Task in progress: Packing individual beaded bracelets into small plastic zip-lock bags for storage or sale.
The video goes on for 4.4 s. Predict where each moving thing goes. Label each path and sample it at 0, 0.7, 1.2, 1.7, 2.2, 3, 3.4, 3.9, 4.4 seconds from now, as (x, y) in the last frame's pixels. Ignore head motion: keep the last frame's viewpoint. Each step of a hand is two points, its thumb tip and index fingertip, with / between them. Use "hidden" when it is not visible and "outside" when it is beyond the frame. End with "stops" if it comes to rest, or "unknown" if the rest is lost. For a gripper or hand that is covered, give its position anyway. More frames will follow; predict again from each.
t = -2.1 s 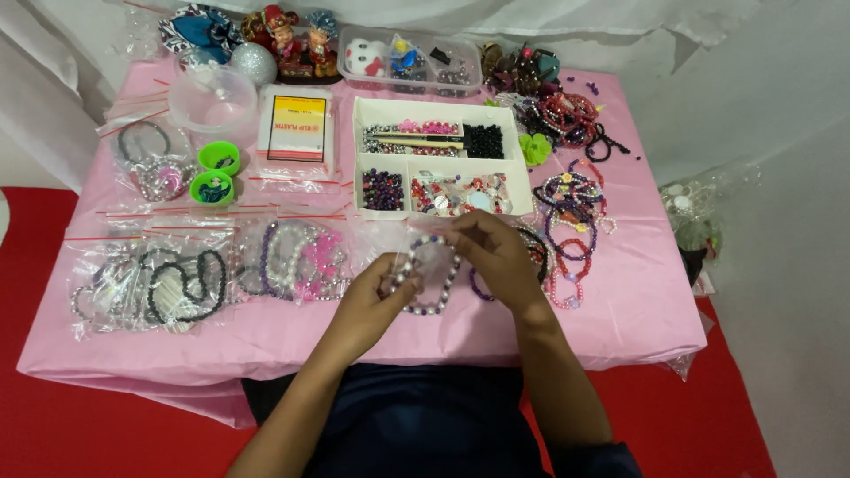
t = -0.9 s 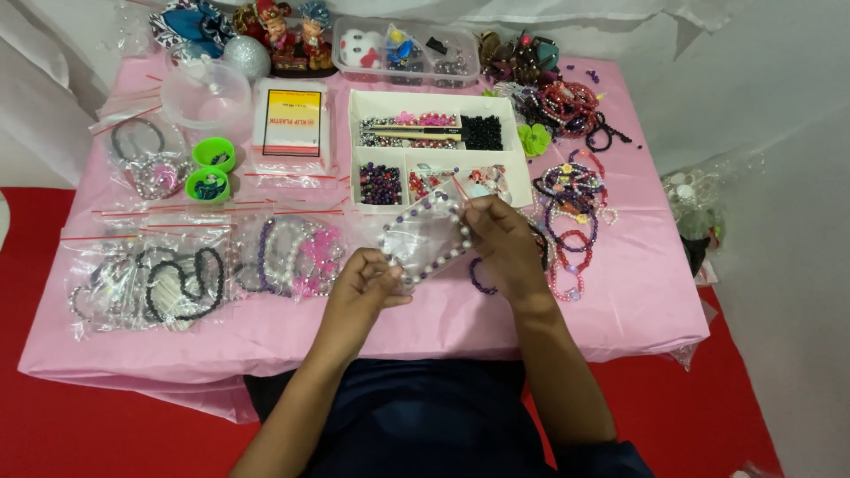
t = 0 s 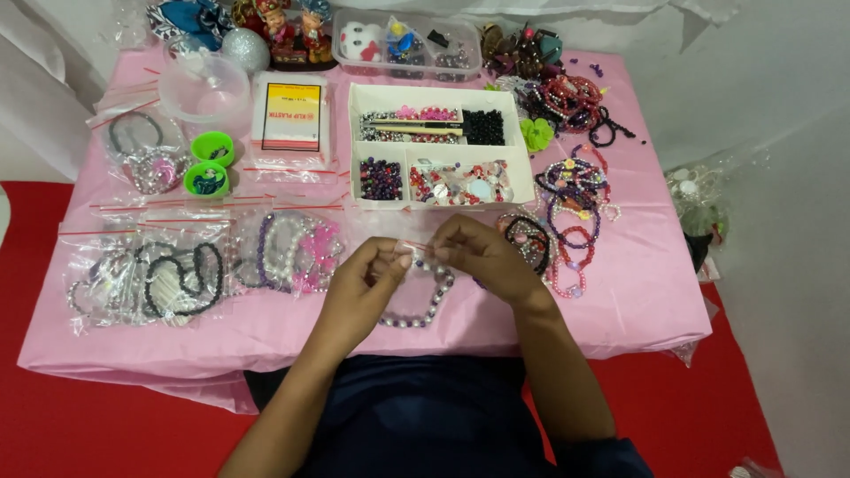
zip bag with purple and white bead bracelet: (414, 288) (430, 289) (427, 287) (427, 291) (427, 292) (396, 284) (380, 271) (382, 276) (412, 266)
left hand: (404, 260)/(403, 249) (400, 254)/(399, 249) (410, 253)/(405, 255) (414, 253)/(408, 256) (413, 254)/(409, 256) (374, 251)/(369, 250) (350, 246)/(347, 243) (315, 243)/(318, 237) (385, 288)/(383, 262)
right hand: (433, 254)/(429, 247) (430, 253)/(432, 238) (417, 258)/(415, 248) (415, 257)/(416, 253) (416, 259)/(418, 253) (425, 254)/(428, 252) (440, 244)/(439, 242) (423, 295)/(403, 273) (442, 280)/(432, 276)

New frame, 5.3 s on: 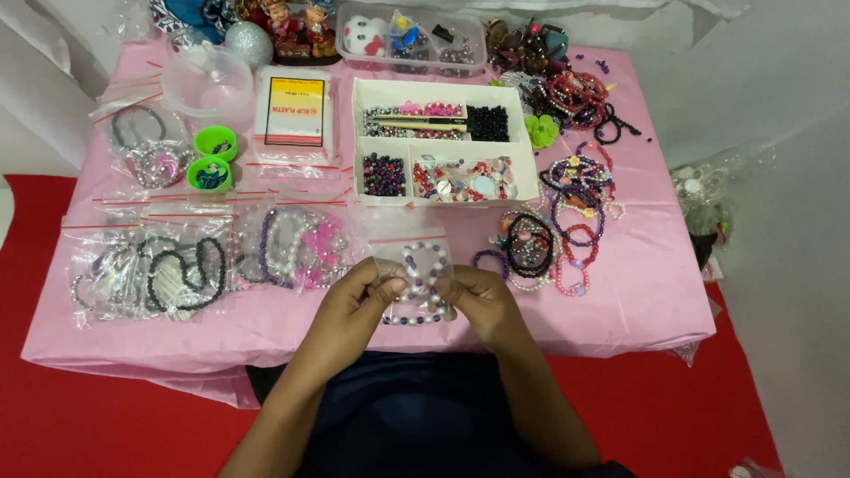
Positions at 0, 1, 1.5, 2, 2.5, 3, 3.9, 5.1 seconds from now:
zip bag with purple and white bead bracelet: (417, 281) (441, 262) (444, 279) (441, 271) (416, 280) (407, 286) (424, 289) (423, 281)
left hand: (405, 276)/(406, 288) (419, 294)/(415, 286) (405, 292)/(410, 281) (408, 299)/(409, 287) (414, 293)/(416, 286) (427, 287)/(428, 265) (401, 289)/(403, 256) (401, 291)/(391, 263)
right hand: (438, 282)/(432, 302) (444, 272)/(442, 263) (438, 295)/(435, 287) (451, 280)/(457, 271) (433, 289)/(431, 287) (427, 302)/(426, 295) (439, 296)/(434, 290) (465, 267)/(457, 248)

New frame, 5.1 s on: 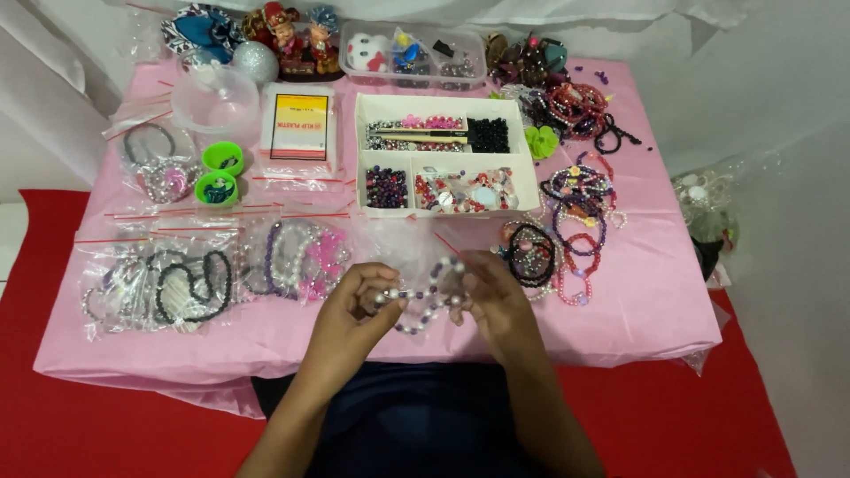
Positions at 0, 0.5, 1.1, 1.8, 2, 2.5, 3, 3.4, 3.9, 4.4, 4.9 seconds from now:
zip bag with purple and white bead bracelet: (425, 292) (428, 305) (429, 308) (423, 305) (425, 306) (438, 299) (426, 286) (428, 283) (433, 281) (345, 273) (228, 268)
left hand: (403, 303)/(393, 275) (434, 308)/(433, 295) (431, 327)/(423, 311) (416, 298)/(419, 290) (413, 293)/(417, 285) (420, 325)/(421, 310) (407, 289)/(402, 279) (405, 295)/(403, 290) (404, 283)/(408, 278) (310, 290)/(299, 268) (186, 284)/(188, 276)
right hand: (466, 278)/(458, 259) (455, 284)/(453, 273) (464, 270)/(455, 269) (454, 282)/(458, 274) (452, 283)/(450, 279) (479, 262)/(475, 258) (459, 275)/(441, 262) (456, 275)/(441, 268) (461, 274)/(456, 265) (373, 261)/(391, 233) (257, 285)/(242, 251)

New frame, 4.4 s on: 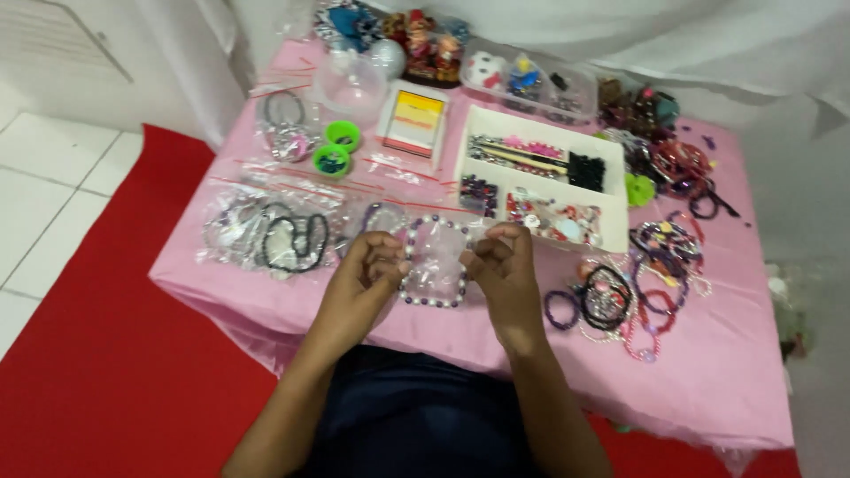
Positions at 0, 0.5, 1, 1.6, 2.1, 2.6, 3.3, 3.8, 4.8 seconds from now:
zip bag with purple and white bead bracelet: (436, 260) (337, 228) (328, 226) (338, 229) stops
clear zip bag with red seal: hidden (477, 254) (477, 254) (477, 254) (477, 254) (480, 256) (488, 263) (545, 282) (534, 321)
left hand: (402, 267)/(395, 244) (302, 232)/(304, 226) (313, 233)/(305, 219) (490, 306)/(495, 300) (462, 285)/(454, 256) (480, 291)/(470, 254) (483, 295)/(470, 263) (478, 289)/(498, 249) (483, 319)/(490, 311)
right hand: (466, 256)/(489, 234) (356, 250)/(351, 216) (477, 257)/(470, 247) (486, 268)/(490, 250) (477, 242)/(479, 245) (489, 249)/(490, 249) (496, 282)/(486, 282) (583, 289)/(583, 287) (579, 301)/(585, 301)

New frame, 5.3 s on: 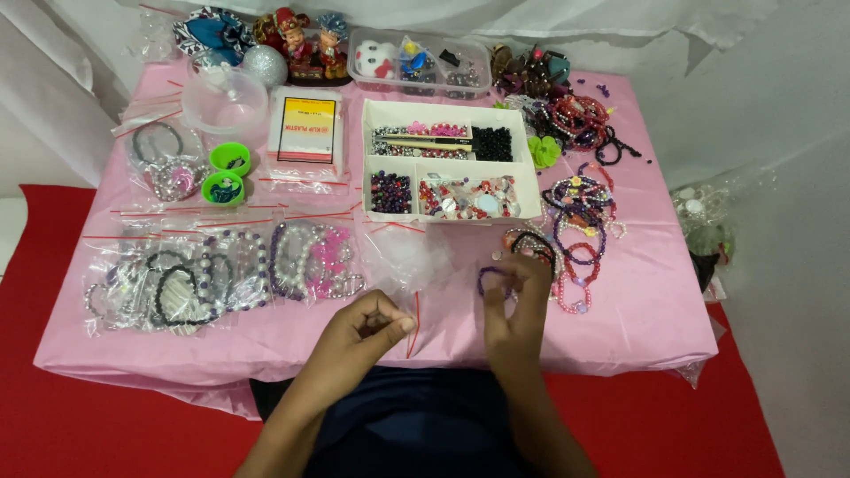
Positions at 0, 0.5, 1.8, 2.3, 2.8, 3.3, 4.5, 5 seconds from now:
clear zip bag with red seal: (441, 319) (433, 334) (431, 327) (426, 327) (428, 317) (447, 319) (425, 338) (422, 330)
left hand: (410, 323)/(401, 329) (417, 330)/(411, 334) (431, 341)/(430, 344) (411, 326)/(407, 329) (408, 322)/(406, 316) (435, 336)/(432, 322) (443, 385)/(443, 289) (448, 357)/(437, 296)
right hand: (492, 284)/(499, 264) (426, 335)/(437, 331) (431, 330)/(422, 327) (446, 318)/(439, 314) (452, 330)/(416, 325) (460, 310)/(453, 328) (438, 346)/(427, 318) (440, 321)/(452, 311)

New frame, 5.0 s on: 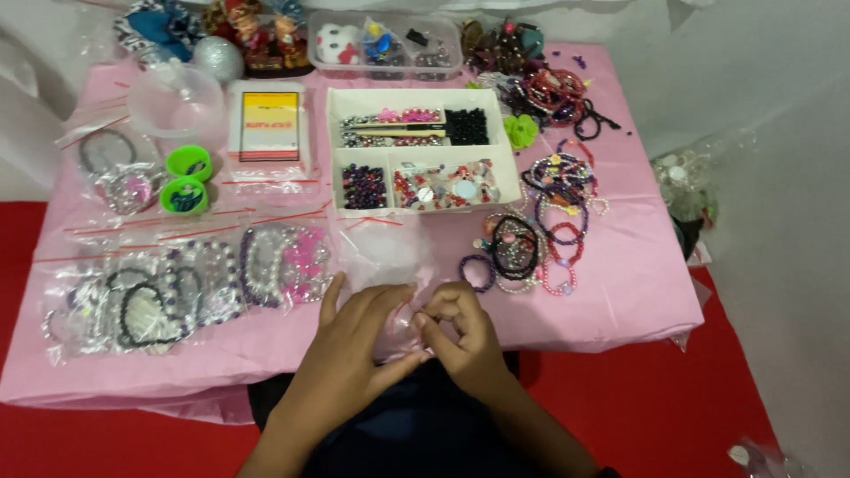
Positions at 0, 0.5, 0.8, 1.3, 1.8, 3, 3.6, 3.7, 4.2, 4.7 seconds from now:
clear zip bag with red seal: (401, 332) (369, 296) (373, 303) (384, 306) (425, 327) (413, 304) (409, 301) (409, 298) (411, 295) (427, 299)
black bead bracelet: (514, 247) (514, 247) (517, 240) (572, 193) (512, 249) (450, 278) (421, 288) (415, 289) (407, 288) (427, 307)
left hand: (429, 358)/(414, 296) (392, 321)/(368, 259) (397, 330)/(378, 270) (406, 333)/(391, 276) (451, 364)/(452, 292) (451, 330)/(402, 252) (449, 321)/(404, 252) (447, 314)/(398, 251) (445, 304)/(399, 245) (408, 311)/(402, 275)
right hand: (421, 320)/(432, 308) (504, 271)/(508, 261) (511, 251)/(511, 255) (612, 185)/(599, 187) (549, 241)/(531, 233) (501, 265)/(483, 242) (453, 281)/(454, 260) (440, 285)/(441, 268) (421, 309)/(420, 280) (468, 258)/(463, 251)

